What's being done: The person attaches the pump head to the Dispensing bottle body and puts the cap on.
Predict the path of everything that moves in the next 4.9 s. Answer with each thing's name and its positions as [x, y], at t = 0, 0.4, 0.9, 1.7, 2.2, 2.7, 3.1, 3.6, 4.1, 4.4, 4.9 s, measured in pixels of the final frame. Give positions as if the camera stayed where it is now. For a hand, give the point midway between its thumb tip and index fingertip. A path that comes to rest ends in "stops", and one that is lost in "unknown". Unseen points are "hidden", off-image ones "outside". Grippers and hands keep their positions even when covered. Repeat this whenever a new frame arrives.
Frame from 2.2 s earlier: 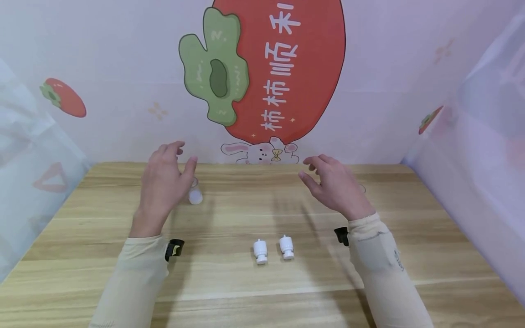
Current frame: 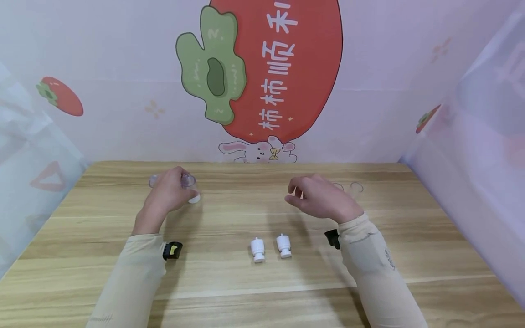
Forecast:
clear dispensing bottle body: [191, 189] [191, 188] [194, 179] [196, 169] [198, 168] [198, 168] [198, 168] [202, 171] [204, 173] stops
white pump head: [284, 246] [284, 246] [284, 246] [284, 246] [284, 246] [284, 246] [284, 246] [286, 243] [286, 241] [284, 234] [284, 226]
left hand: [187, 186] [186, 184] [189, 174] [197, 167] [197, 167] [199, 167] [200, 167] [200, 171] [201, 175] stops
right hand: [284, 199] [284, 202] [283, 205] [281, 213] [281, 229] [279, 243] [279, 247] [280, 246] [282, 245] [282, 238] [283, 230]

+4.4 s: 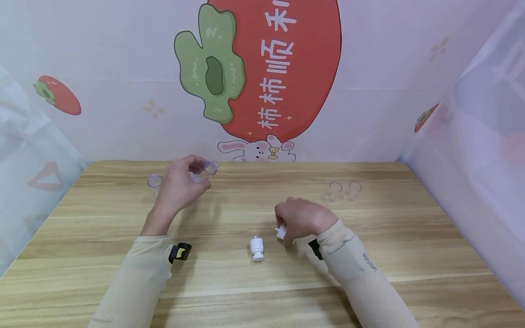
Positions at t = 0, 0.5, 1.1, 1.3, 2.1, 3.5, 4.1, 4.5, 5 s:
clear dispensing bottle body: [203, 172] [205, 172] [208, 174] [209, 175] [212, 176] [227, 185] [233, 189] [238, 190] [242, 192]
white pump head: [283, 233] [283, 225] [283, 215] [282, 212] [280, 208] [280, 191] [281, 185] [281, 181] [279, 181]
left hand: [201, 173] [202, 173] [206, 174] [208, 174] [210, 176] [225, 186] [231, 191] [237, 193] [240, 195]
right hand: [281, 237] [282, 229] [276, 219] [275, 216] [275, 212] [274, 196] [274, 190] [273, 186] [272, 186]

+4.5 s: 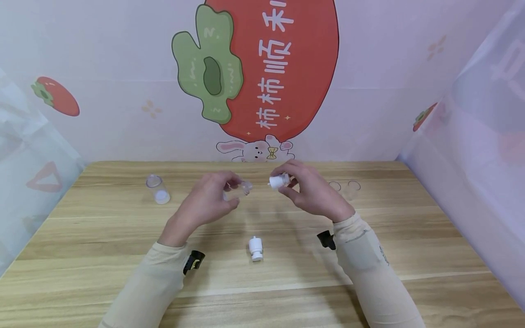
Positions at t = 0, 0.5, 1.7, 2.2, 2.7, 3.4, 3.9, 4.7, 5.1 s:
clear dispensing bottle body: [236, 190] [240, 192] [246, 193] [248, 194] stops
white pump head: [279, 181] [277, 181] [273, 183] [271, 184] stops
left hand: [235, 193] [239, 195] [245, 197] [247, 198] [249, 198] [251, 198] stops
right hand: [272, 186] [270, 186] [267, 188] [265, 189] [265, 191] [264, 191] [261, 191] [266, 190] [266, 189]

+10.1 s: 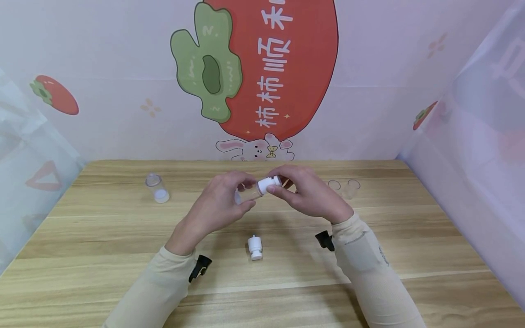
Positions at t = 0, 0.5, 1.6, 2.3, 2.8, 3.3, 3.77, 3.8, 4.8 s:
right hand: [263, 189] [264, 190] [263, 183] [265, 188] [263, 188] [263, 191] [266, 190] [266, 189] [274, 179]

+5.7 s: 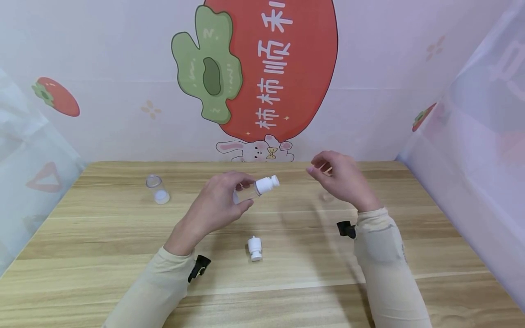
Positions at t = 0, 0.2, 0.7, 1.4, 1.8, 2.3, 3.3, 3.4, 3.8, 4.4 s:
right hand: [306, 170] [310, 169] [320, 171] [324, 178] [324, 182] [322, 184] stops

